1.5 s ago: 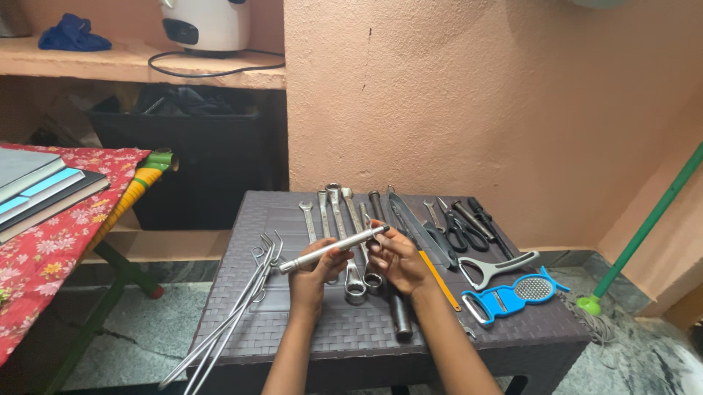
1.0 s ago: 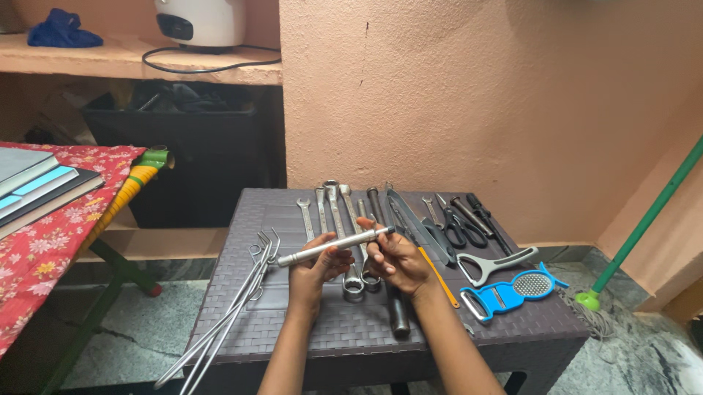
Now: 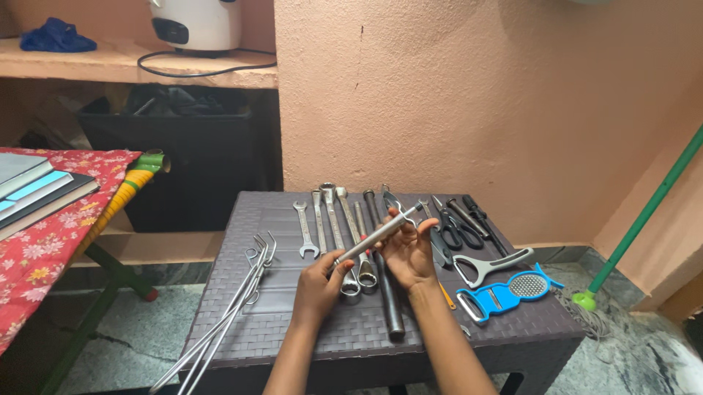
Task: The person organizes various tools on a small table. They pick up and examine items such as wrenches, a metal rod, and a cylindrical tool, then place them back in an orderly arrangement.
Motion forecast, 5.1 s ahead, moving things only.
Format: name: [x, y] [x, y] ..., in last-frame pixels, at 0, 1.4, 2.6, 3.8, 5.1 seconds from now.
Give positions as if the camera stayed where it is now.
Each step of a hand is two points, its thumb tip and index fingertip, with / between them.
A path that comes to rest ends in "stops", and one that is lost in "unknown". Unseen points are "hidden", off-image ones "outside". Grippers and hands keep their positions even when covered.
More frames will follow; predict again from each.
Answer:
silver cylindrical gas lighter: [376, 236] [319, 214] [291, 249] [313, 247] [336, 275]
left hand: [352, 262]/[347, 254] [295, 252]/[320, 265] [306, 246]/[301, 238] [306, 243]/[314, 240] [275, 248]/[292, 249]
right hand: [436, 220]/[391, 212] [303, 221]/[302, 224] [326, 267]/[319, 246] [372, 253]/[366, 245] [297, 272]/[309, 263]

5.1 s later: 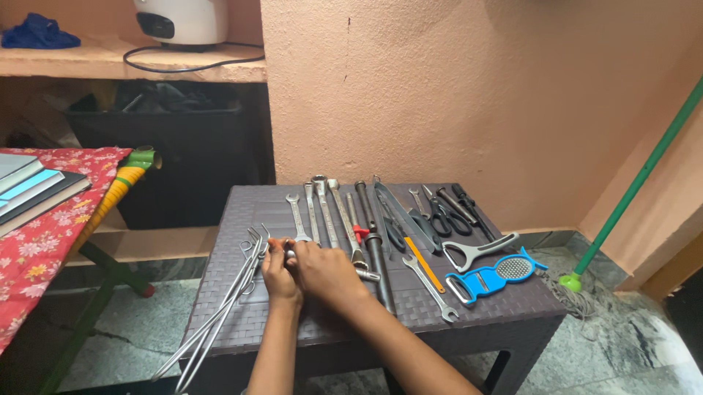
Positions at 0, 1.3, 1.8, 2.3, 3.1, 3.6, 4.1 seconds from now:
silver cylindrical gas lighter: [330, 266] [319, 261] [318, 259] [329, 252] [336, 249] [333, 251] [359, 242]
left hand: [269, 241]/[285, 241] [265, 235]/[277, 244] [261, 237]/[276, 248] [280, 235]/[296, 242] [302, 239]/[295, 229] [296, 236]/[295, 241] [315, 241]/[324, 245]
right hand: [291, 263]/[303, 253] [402, 248]/[393, 248] [374, 263]/[367, 255] [388, 254]/[381, 249] [395, 252]/[386, 247] [389, 255]/[381, 245] [424, 226]/[403, 222]

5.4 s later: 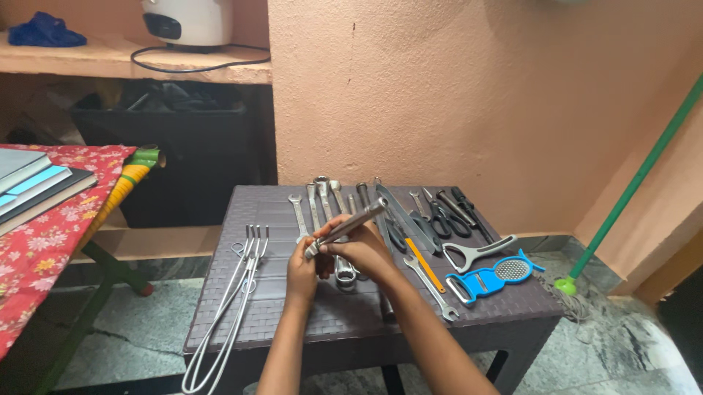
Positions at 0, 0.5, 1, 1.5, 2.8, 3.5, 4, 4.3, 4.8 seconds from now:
silver cylindrical gas lighter: [347, 226] [353, 230] [338, 247] [340, 232] [343, 224] [342, 230] [331, 230] [309, 231] [303, 223]
left hand: [315, 245]/[323, 246] [310, 238]/[317, 239] [283, 236]/[293, 242] [248, 248]/[271, 232] [307, 254]/[311, 230] [314, 253]/[311, 244] [311, 255]/[314, 239] [326, 258]/[316, 242] [290, 246]/[292, 224]
right hand: [324, 250]/[323, 238] [378, 215]/[386, 210] [362, 258]/[361, 240] [363, 255]/[361, 236] [366, 248]/[360, 231] [365, 253]/[358, 237] [354, 254]/[350, 239] [329, 253]/[325, 236] [316, 245]/[311, 227]

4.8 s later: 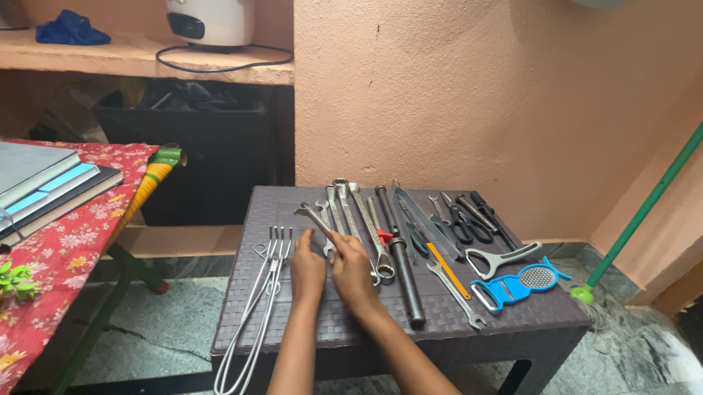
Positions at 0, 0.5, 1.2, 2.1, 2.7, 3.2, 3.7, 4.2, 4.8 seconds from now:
silver cylindrical gas lighter: [323, 228] [308, 226] [311, 219] [310, 212] [310, 216] stops
left hand: [308, 251]/[310, 228] [295, 245]/[296, 224] [296, 242]/[299, 228] [301, 240]/[301, 227] [301, 240]/[302, 228] [300, 239]/[301, 228] [300, 238]/[301, 228] [286, 241]/[276, 229] [292, 247]/[295, 234]
right hand: [336, 250]/[331, 232] [314, 246]/[315, 233] [299, 247]/[303, 247] [301, 233]/[307, 228] [301, 241]/[307, 232] [300, 243]/[306, 234] [297, 243]/[299, 235] [292, 265]/[286, 242] [292, 268]/[289, 256]

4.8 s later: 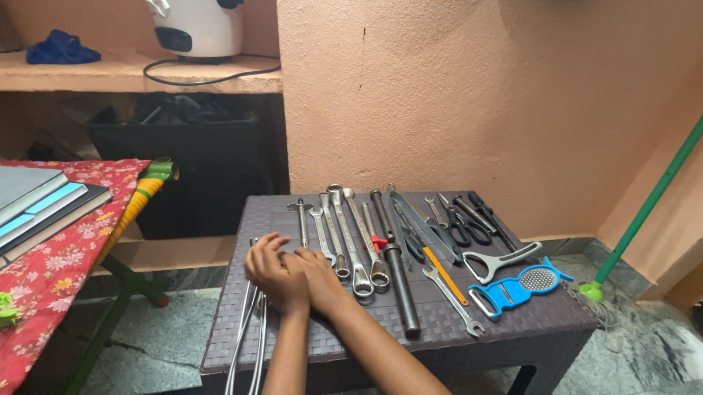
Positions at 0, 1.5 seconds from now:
left hand: [283, 257]/[286, 243] [294, 247]/[296, 242]

